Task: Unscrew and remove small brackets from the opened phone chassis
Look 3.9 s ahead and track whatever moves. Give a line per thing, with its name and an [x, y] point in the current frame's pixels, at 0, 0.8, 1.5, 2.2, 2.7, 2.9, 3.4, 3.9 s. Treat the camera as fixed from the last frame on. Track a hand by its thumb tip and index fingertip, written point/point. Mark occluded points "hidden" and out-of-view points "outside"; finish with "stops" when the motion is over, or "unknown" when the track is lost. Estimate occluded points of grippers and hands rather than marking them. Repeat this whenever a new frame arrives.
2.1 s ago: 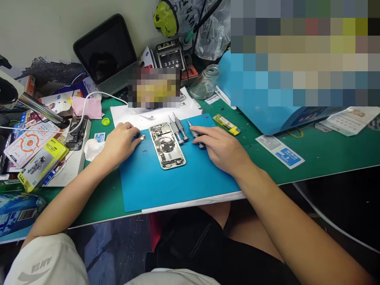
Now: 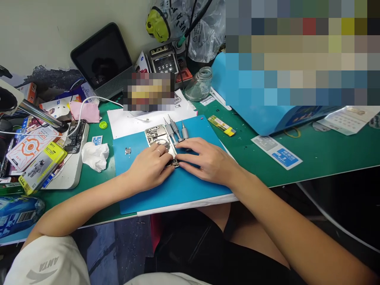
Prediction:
gray precision screwdriver: [185, 132] [185, 132] [185, 132] [185, 132] [185, 132] [185, 132] [185, 132] [196, 132]
left hand: [175, 166]/[170, 161] [175, 188]/[173, 165] [174, 186]/[172, 165] stops
right hand: [181, 163]/[175, 159] [183, 162]/[175, 159] [176, 160]/[174, 161] [172, 158]/[174, 160] [186, 156]/[186, 157] [183, 152]/[184, 153] [194, 142]/[189, 145] [203, 137]/[198, 135]

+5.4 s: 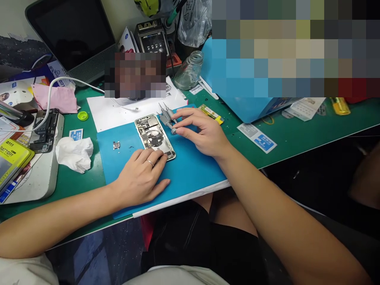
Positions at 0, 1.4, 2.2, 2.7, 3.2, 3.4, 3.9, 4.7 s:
gray precision screwdriver: [175, 123] [184, 149] [202, 135] [267, 133] [209, 128] [208, 126] [202, 112] [201, 119]
right hand: [176, 130]/[172, 130] [184, 155]/[176, 142] [205, 137]/[197, 132] [252, 125]/[245, 123] [194, 137]/[207, 110] [192, 139]/[214, 106] [191, 125]/[210, 99] [186, 129]/[199, 105]

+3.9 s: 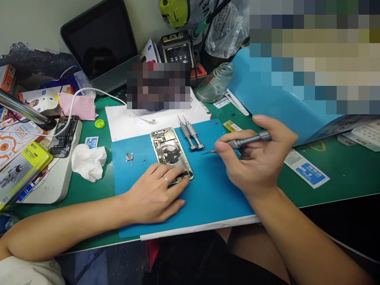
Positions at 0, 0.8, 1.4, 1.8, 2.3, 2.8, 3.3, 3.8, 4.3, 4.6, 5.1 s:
gray precision screwdriver: [242, 142] [232, 146] [238, 141] [241, 140] [241, 140] [248, 137] [251, 135] [210, 145] stops
left hand: [186, 202]/[191, 180] [187, 202]/[193, 178] [186, 201]/[191, 178] [186, 201]/[191, 178] [185, 200]/[190, 179] [187, 199]/[190, 179] [182, 183]/[185, 171] [180, 174]/[180, 165] [179, 174]/[181, 169] [177, 171]/[179, 173] [179, 173]/[177, 176]
right hand: [217, 145]/[247, 120] [210, 147]/[230, 124] [216, 142]/[243, 116] [216, 142]/[249, 115] [213, 143]/[249, 116] [217, 141]/[258, 112] [218, 138]/[257, 106] [194, 149]/[215, 120] [191, 152]/[216, 120] [189, 152]/[215, 122] [190, 154]/[215, 123]

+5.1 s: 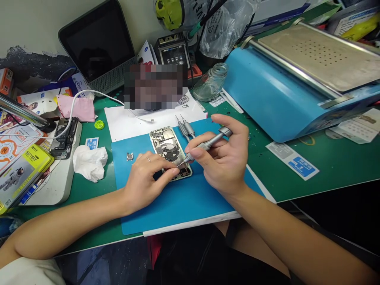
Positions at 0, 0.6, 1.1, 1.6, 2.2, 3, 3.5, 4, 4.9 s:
gray precision screwdriver: [207, 145] [206, 146] [207, 146] [207, 146] [208, 146] [207, 147] [208, 146] [239, 131] [224, 150]
left hand: [178, 171]/[177, 173] [179, 171]/[176, 175] [178, 171]/[177, 173] [178, 169]/[176, 172] [178, 170]/[175, 173] [177, 169]/[177, 174] [178, 171]/[177, 169] [187, 193]/[189, 171] [187, 195]/[188, 172]
right hand: [188, 151]/[211, 121] [187, 153]/[210, 122] [188, 152]/[211, 122] [188, 153]/[211, 122] [192, 153]/[212, 122] [193, 153]/[214, 122] [194, 152]/[218, 121] [221, 133]/[252, 106] [206, 153]/[227, 130]

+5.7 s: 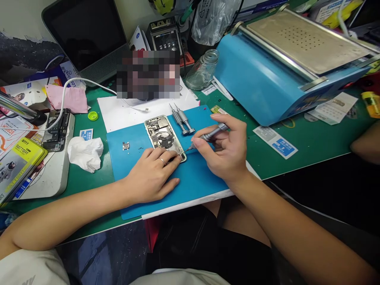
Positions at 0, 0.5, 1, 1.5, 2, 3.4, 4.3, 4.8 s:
gray precision screwdriver: [208, 137] [207, 138] [207, 138] [207, 138] [205, 142] [197, 145] stops
right hand: [192, 142]/[209, 117] [191, 143]/[206, 119] [191, 145]/[208, 119] [192, 144]/[207, 120] [190, 147]/[207, 125] [194, 149]/[204, 133] [197, 147]/[201, 131] [200, 146]/[201, 130]

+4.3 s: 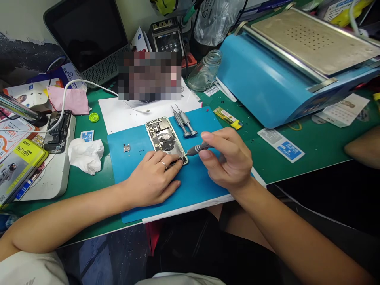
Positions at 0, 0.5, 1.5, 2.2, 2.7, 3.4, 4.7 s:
left hand: [181, 182]/[183, 163] [181, 182]/[183, 164] [182, 183]/[177, 163] [181, 184]/[177, 165] [180, 184]/[176, 167] stops
right hand: [199, 150]/[204, 135] [202, 149]/[204, 133] [196, 153]/[210, 131] [196, 155]/[207, 130] [195, 155]/[210, 130] [195, 155]/[209, 130] [194, 156]/[200, 134]

